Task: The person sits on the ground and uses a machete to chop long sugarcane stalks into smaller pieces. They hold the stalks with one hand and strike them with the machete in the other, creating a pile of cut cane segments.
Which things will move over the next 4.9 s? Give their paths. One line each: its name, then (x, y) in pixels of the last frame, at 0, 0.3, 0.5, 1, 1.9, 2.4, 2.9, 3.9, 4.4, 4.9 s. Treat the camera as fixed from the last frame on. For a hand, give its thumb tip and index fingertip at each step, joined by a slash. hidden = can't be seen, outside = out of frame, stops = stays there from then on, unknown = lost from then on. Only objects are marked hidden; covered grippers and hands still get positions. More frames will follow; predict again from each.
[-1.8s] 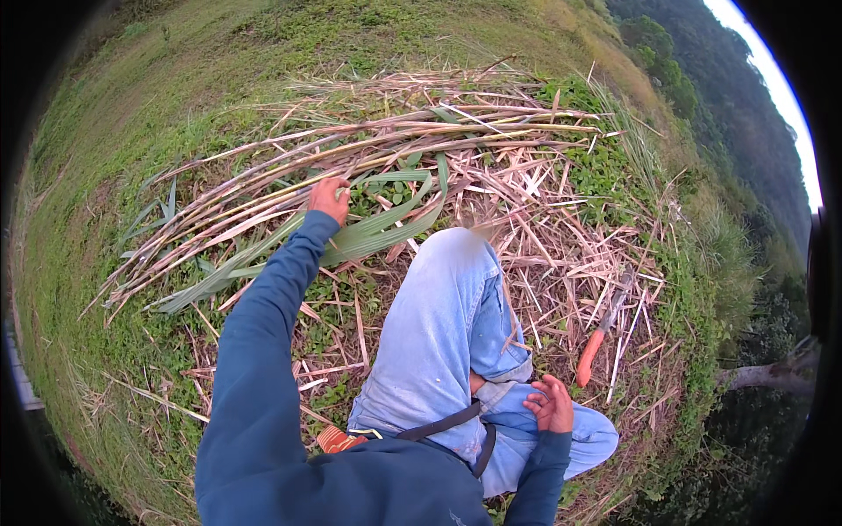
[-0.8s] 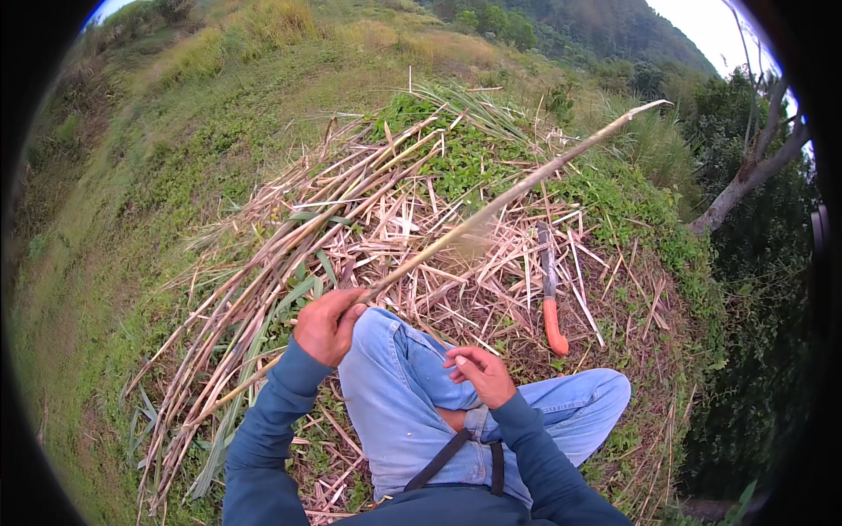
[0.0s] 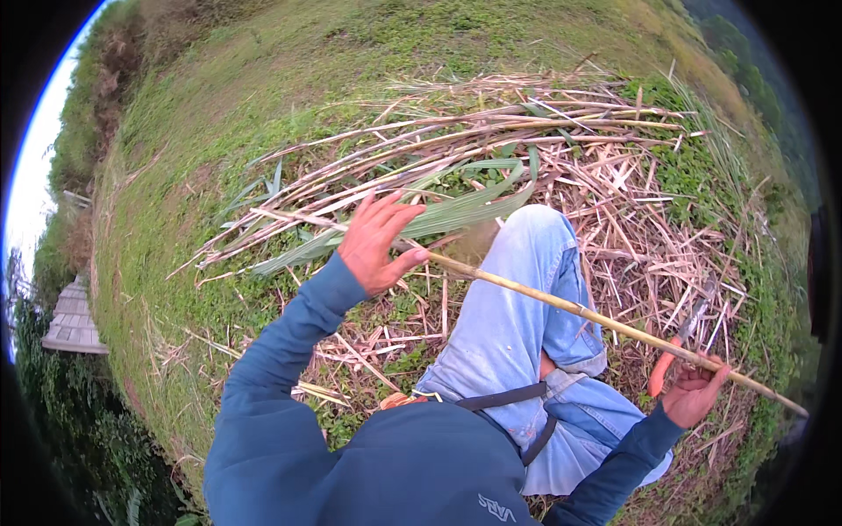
machete with orange handle: (682, 335) (682, 335) (682, 335) (682, 326) (627, 241) (682, 256) (593, 254) (620, 249) (603, 252) (636, 240)
long yellow-green cane stalk: (474, 272) (592, 251) (588, 171) (588, 189) (583, 200) (567, 197) (581, 194) (610, 197) (609, 185) (620, 190)
left hand: (426, 255)/(422, 208) (398, 239)/(404, 226) (509, 176)/(503, 166) (565, 187)/(554, 190) (542, 202)/(535, 198) (517, 202)/(506, 200) (527, 195)/(520, 196) (550, 207)/(538, 192) (525, 195)/(522, 184) (519, 202)/(516, 192)
right hand: (728, 371)/(715, 355) (776, 289)/(759, 273) (757, 273)/(746, 260) (652, 349)/(671, 349) (628, 289)/(643, 286) (662, 289)/(669, 293) (596, 316)/(607, 310) (615, 307)/(626, 302) (610, 309)/(625, 299) (624, 301)/(636, 296)

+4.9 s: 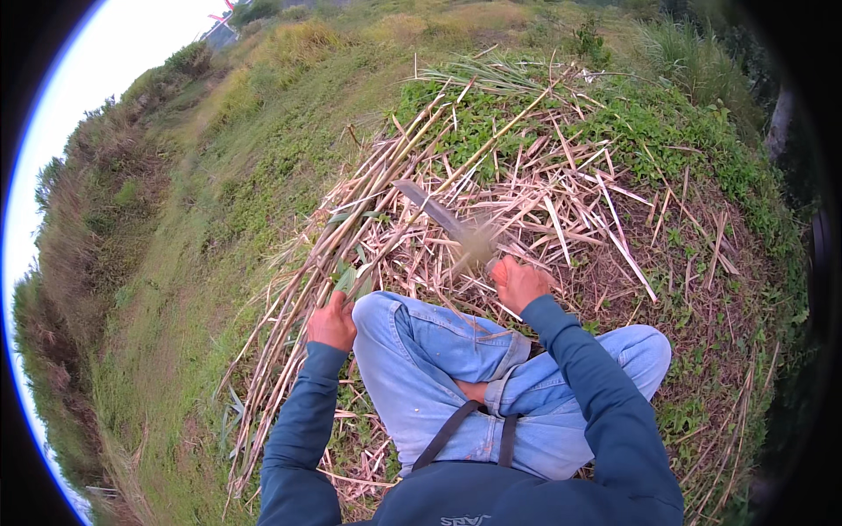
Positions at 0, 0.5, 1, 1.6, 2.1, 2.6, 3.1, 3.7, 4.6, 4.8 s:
machete with orange handle: (463, 235) (451, 238) (645, 205) hidden (615, 128) (530, 181) (474, 275) (487, 284) (497, 289) (486, 300)
long yellow-green cane stalk: (410, 221) (395, 234) (370, 221) (394, 200) (403, 202) (412, 205) (453, 232) (454, 235) (466, 235) (460, 239)
left hand: (349, 304)/(342, 299) (350, 302)/(343, 298) (344, 255)/(337, 256) (363, 239)/(357, 235) (340, 217)/(332, 217) (373, 245)/(378, 258) (421, 283)/(428, 291) (422, 306)/(420, 310) (411, 325)/(409, 315) (404, 327)/(403, 314)
right hand: (499, 284)/(504, 270) (498, 272)/(503, 258) (647, 282)/(659, 272) unknown

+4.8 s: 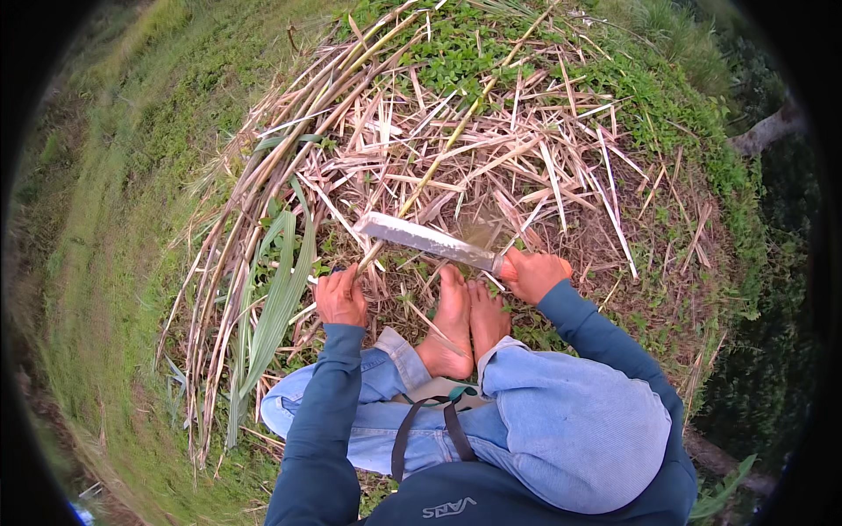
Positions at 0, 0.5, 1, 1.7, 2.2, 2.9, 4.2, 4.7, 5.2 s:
machete with orange handle: (455, 250) (480, 230) (479, 229) (485, 207) (460, 247) (492, 183) (468, 206) (462, 218) (489, 186)
long yellow-green cane stalk: (429, 175) (428, 183) (401, 226) (428, 180) (433, 191) (419, 186) (389, 221) (379, 223) (403, 181)
left hand: (357, 282)/(356, 266) (365, 279)/(348, 258) (529, 340)/(539, 283) (386, 262)/(383, 268) (356, 325)/(358, 338) (327, 303)/(316, 290) (295, 378)/(297, 378) (277, 375)/(279, 380) (321, 310)/(315, 302)
right hand: (515, 272)/(520, 255) (523, 264)/(530, 250) (519, 270)/(527, 257) (521, 269)/(531, 254) (513, 262)/(520, 247) (523, 228)/(532, 218) (519, 231)/(525, 218) (516, 231)/(523, 219) (522, 230)/(530, 219)

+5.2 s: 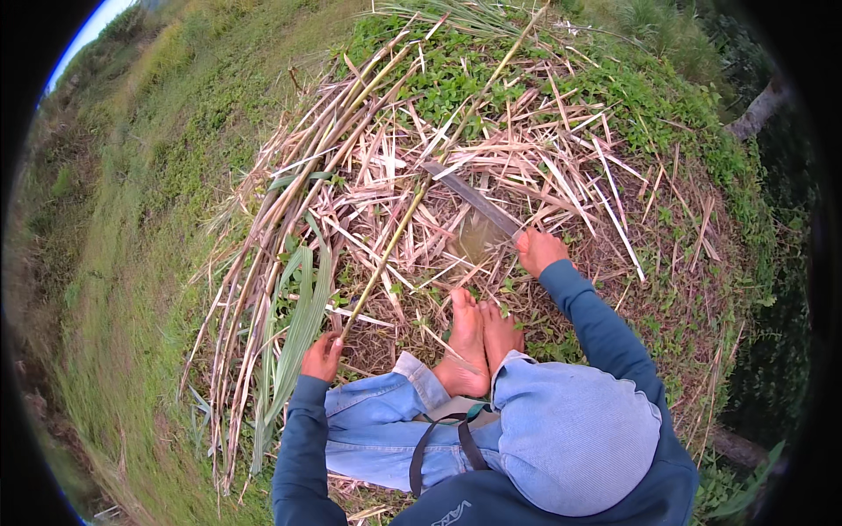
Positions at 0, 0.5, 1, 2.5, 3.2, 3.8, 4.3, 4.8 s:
machete with orange handle: (489, 212) (474, 222) (475, 233) (596, 1) (529, 166) (484, 204) stops
long yellow-green cane stalk: (409, 214) (421, 183) (395, 235) (347, 306) (332, 313) (181, 468) outside (208, 428)
left hand: (339, 342)/(334, 335) (356, 294)/(355, 295) (321, 365)/(319, 366) (233, 480)/(232, 492) (217, 487)/(218, 500) (146, 497)/(159, 513) (169, 460)/(184, 471) (227, 449)/(227, 443)
right hand: (525, 251)/(532, 239) (510, 259)/(516, 244) (520, 250)/(526, 234) (563, 47)/(566, 39) (534, 205)/(541, 203) (394, 248)/(398, 231) (471, 218)/(477, 198) (448, 259)/(466, 242)

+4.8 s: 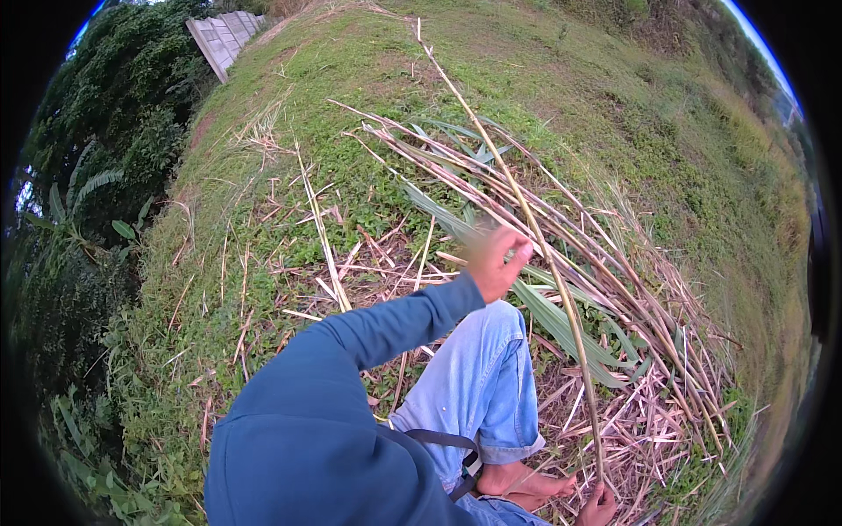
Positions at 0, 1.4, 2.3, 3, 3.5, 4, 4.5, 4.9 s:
long yellow-green cane stalk: (526, 210) (277, 243) (328, 262) (387, 285) (387, 285) hidden hidden hidden
long tan cane stalk with dry sheaths: hidden hidden hidden hidden hidden hidden (635, 319) (650, 336)
left hand: (533, 257)/(530, 251) (302, 279)/(304, 286) (354, 311)/(354, 313) (538, 422)/(551, 408) (493, 483)/(505, 473) (612, 329)/(609, 332) (597, 281)/(601, 272) (614, 304)/(617, 298)
right hand: (598, 484)/(598, 492) (611, 418)/(606, 410) (628, 429)/(624, 420) (635, 478)/(631, 464) (623, 484)/(620, 471) (601, 489)/(599, 476) (578, 525)/(576, 519) outside

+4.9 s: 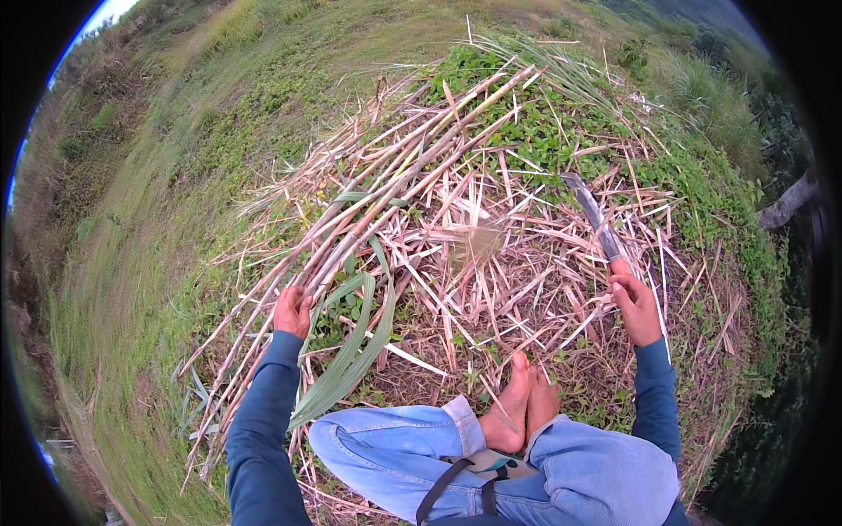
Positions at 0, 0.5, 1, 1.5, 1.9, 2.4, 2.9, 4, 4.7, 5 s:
machete with orange handle: (606, 241) (606, 238) (612, 307) (588, 283) (577, 310) (621, 263) (595, 286) (592, 278) (592, 275) (598, 274)
long tan cane stalk with dry sheaths: (349, 237) (455, 291) (464, 289) (473, 305) (468, 302) (471, 300) (468, 304) (458, 307) stops
left hand: (310, 298)/(304, 293) (416, 328)/(408, 320) (409, 334)/(398, 340) (410, 359)/(397, 367) (398, 361)/(386, 374) (396, 360)/(389, 374) (396, 366)/(388, 369) (385, 375)/(377, 377) (380, 374)/(376, 384) (380, 373)/(377, 388)
right hand: (617, 286)/(613, 281) (614, 282)/(627, 265) (597, 335)/(602, 330) (607, 329)/(615, 319) (610, 339)/(617, 328) (621, 312)/(628, 306) (617, 324)/(626, 314) (606, 333)/(615, 322) stops

